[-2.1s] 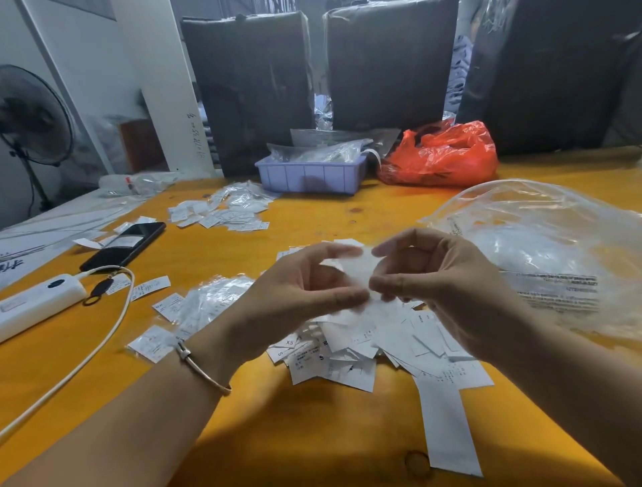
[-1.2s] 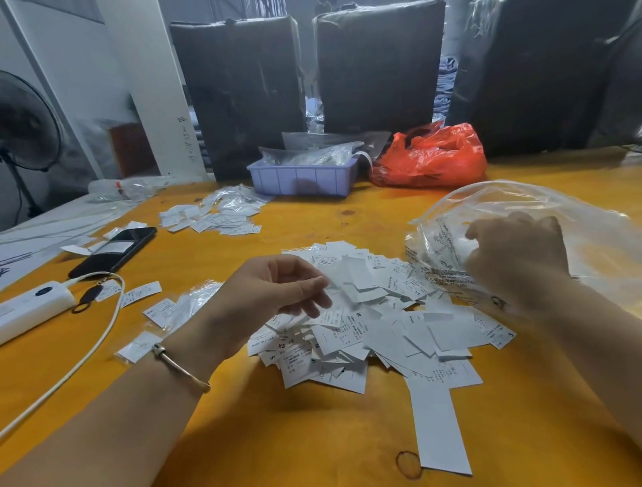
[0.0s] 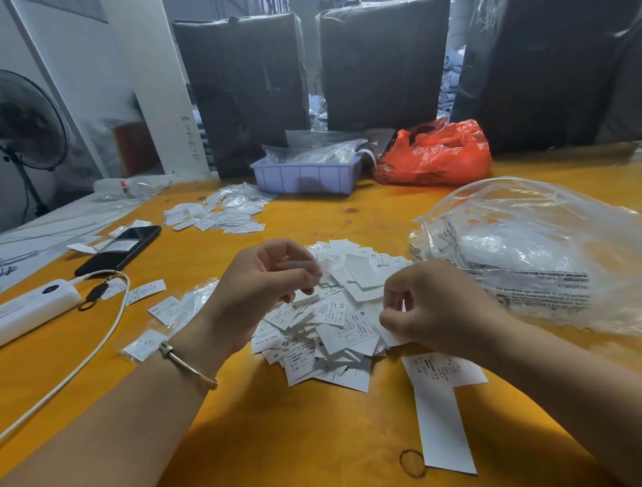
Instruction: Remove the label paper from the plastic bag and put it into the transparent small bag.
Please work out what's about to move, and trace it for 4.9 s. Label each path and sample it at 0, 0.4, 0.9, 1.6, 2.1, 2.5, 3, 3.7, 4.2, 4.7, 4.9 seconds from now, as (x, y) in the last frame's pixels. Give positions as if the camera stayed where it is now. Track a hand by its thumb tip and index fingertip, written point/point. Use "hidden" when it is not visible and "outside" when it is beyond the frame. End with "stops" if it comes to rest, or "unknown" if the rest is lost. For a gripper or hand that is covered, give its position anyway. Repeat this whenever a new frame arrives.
small transparent bag: (319, 267) (317, 263) (318, 263) (327, 280) (332, 283) (338, 293) (343, 302) stops
white printed paper label: (393, 326) (403, 304) (379, 287) (378, 318) (373, 304) (388, 241) (373, 257) (374, 277) (384, 251) (370, 285) (392, 246)
left hand: (322, 288)/(318, 274) (330, 271)/(322, 281) (332, 279)/(322, 284) (329, 284)/(330, 274) (334, 296)/(333, 289) (338, 287)/(340, 291) (344, 295)/(345, 292) (344, 297)/(347, 292) (345, 294)/(346, 292) (346, 298)/(346, 300) (346, 297)/(347, 294)
right hand: (376, 306)/(386, 315) (396, 275)/(398, 285) (393, 273)/(397, 275) (377, 328)/(385, 305) (376, 327)/(376, 301) (394, 255)/(400, 254) (391, 251)/(395, 270) (392, 270)/(390, 287) (404, 248)/(400, 266) (387, 275)/(390, 293) (410, 244)/(408, 260)

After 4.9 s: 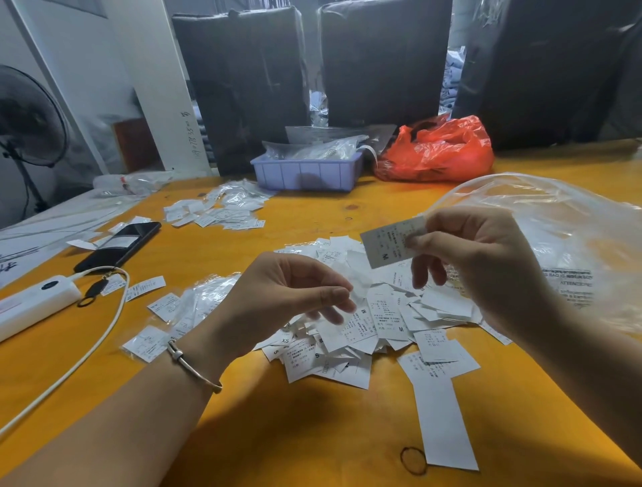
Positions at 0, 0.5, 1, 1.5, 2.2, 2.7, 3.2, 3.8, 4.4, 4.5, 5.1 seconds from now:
small transparent bag: (347, 299) (347, 300) (347, 300) (347, 300) (348, 299) (357, 286) (357, 299) (356, 315) (353, 318) (352, 318) (340, 295)
white printed paper label: (393, 242) (377, 262) (386, 248) (373, 269) (366, 267) (401, 226) (384, 256) (383, 280) (387, 284) (387, 284) (352, 279)
left hand: (347, 293)/(348, 290) (347, 293)/(350, 289) (347, 292)/(350, 288) (347, 291)/(350, 288) (349, 281)/(357, 276) (352, 291)/(355, 279) (353, 295)/(358, 282) (357, 301)/(364, 298) (363, 292)/(371, 304) (359, 292)/(369, 302) (348, 276)/(355, 282)
right hand: (412, 240)/(410, 256) (397, 256)/(398, 275) (405, 244)/(400, 258) (391, 262)/(390, 279) (357, 282)/(357, 296) (409, 221)/(407, 247) (397, 251)/(408, 283) (389, 273)/(417, 304) (408, 267)/(407, 293) (407, 266)/(407, 293) (380, 266)/(369, 226)

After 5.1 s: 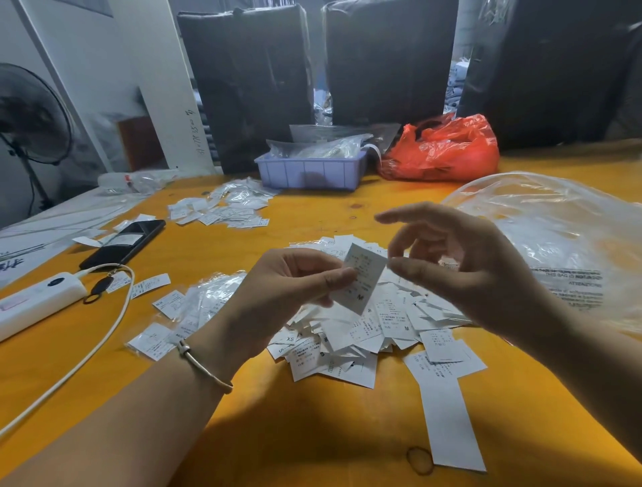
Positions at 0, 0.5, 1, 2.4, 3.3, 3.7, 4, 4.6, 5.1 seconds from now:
small transparent bag: (346, 293) (340, 283) (332, 285) (241, 299) hidden hidden hidden hidden hidden
white printed paper label: (358, 278) (347, 276) (335, 284) (241, 301) hidden hidden hidden hidden hidden
small transparent bag: hidden hidden hidden hidden hidden (478, 225) (371, 269) (359, 278) (354, 284)
left hand: (355, 274)/(361, 280) (349, 262)/(358, 265) (346, 261)/(353, 265) (255, 274)/(254, 276) (295, 268)/(291, 254) (319, 278)/(320, 267) (362, 275)/(362, 263) (355, 278)/(344, 277) (349, 290)/(342, 268)
right hand: (386, 264)/(376, 224) (364, 288)/(351, 243) (359, 283)/(362, 258) (439, 227)/(436, 224) (470, 262)/(478, 247) (493, 214)/(492, 208) (383, 287)/(381, 258) (364, 273)/(374, 297) (359, 298)/(363, 300)

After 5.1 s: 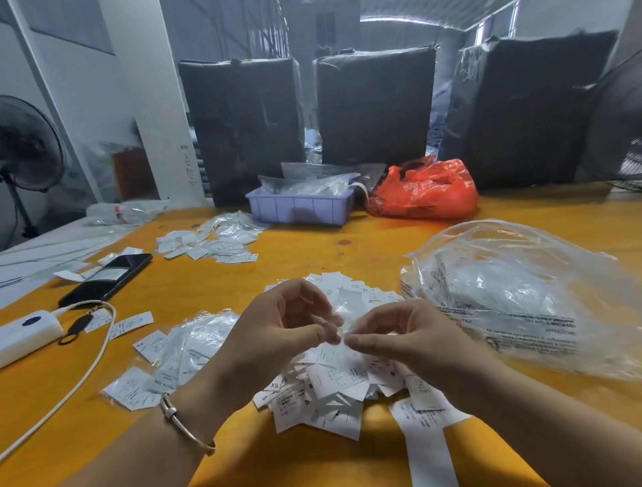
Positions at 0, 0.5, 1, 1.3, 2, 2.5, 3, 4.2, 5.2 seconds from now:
small transparent bag: (339, 329) (348, 325) (344, 328) (342, 321) (331, 325) (332, 329) (334, 332) (335, 338) (333, 346)
white printed paper label: (379, 364) (379, 364) (379, 364) (379, 364) (379, 364) (382, 365) (381, 347) (370, 299) (354, 331)
left hand: (335, 335)/(327, 312) (343, 348)/(343, 295) (340, 323)/(333, 328) (333, 318)/(333, 317) (337, 334)/(321, 333) (338, 323)/(340, 328) (332, 325)/(342, 324) (340, 330)/(339, 324) (348, 335)/(347, 338)
right hand: (344, 344)/(348, 345) (356, 335)/(355, 297) (353, 333)/(353, 297) (354, 335)/(353, 298) (373, 382)/(360, 336) (376, 376)/(372, 339) (388, 338)/(377, 326) (378, 298)/(391, 296) (359, 328)/(365, 313)

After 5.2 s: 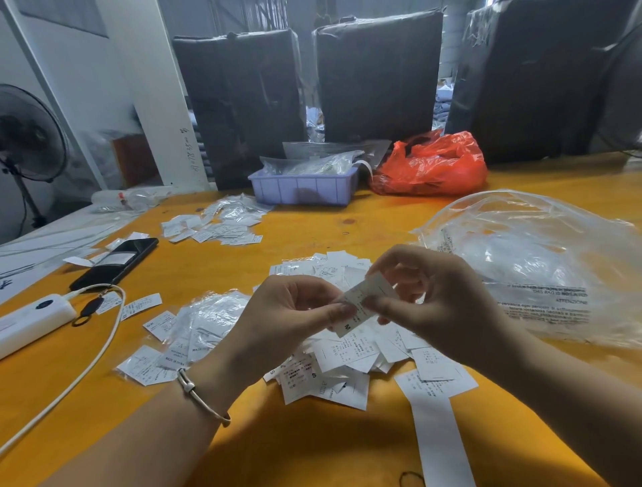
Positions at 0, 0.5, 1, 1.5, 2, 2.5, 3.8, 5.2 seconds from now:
small transparent bag: (339, 319) (326, 307) (343, 316) (235, 313) hidden hidden hidden hidden
white printed paper label: (359, 303) (325, 305) (343, 317) (235, 315) hidden hidden hidden hidden
small transparent bag: hidden hidden hidden hidden hidden hidden (353, 288) (327, 273)
left hand: (354, 308)/(353, 312) (348, 292)/(349, 295) (344, 288)/(349, 297) (236, 286)/(239, 292) (238, 291)/(241, 276) (290, 291)/(296, 285) (340, 284)/(337, 299) (325, 275)/(325, 285)
right hand: (365, 301)/(371, 286) (353, 297)/(351, 284) (368, 291)/(358, 285) (453, 249)/(446, 247) (496, 263)/(484, 255) (482, 253)/(497, 256) (368, 292)/(371, 265) (348, 362)/(354, 330)

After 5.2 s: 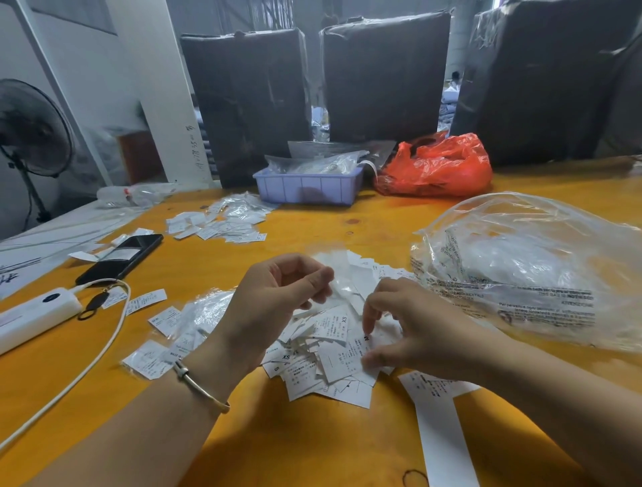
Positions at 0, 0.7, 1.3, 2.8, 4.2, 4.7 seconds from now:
small transparent bag: (333, 271) (338, 277) (348, 296) (358, 325) (348, 313) (341, 310)
white printed paper label: (348, 355) (357, 322) (405, 268) (401, 275) (365, 269) (343, 303)
left hand: (331, 273)/(330, 284) (335, 280)/(333, 285) (342, 292)/(347, 288) (362, 311)/(358, 305) (350, 287)/(353, 285) (357, 299)/(357, 297)
right hand: (352, 360)/(359, 328) (365, 329)/(380, 321) (396, 286)/(387, 270) (382, 273)/(398, 271) (395, 265)/(391, 270) (375, 287)/(370, 272)

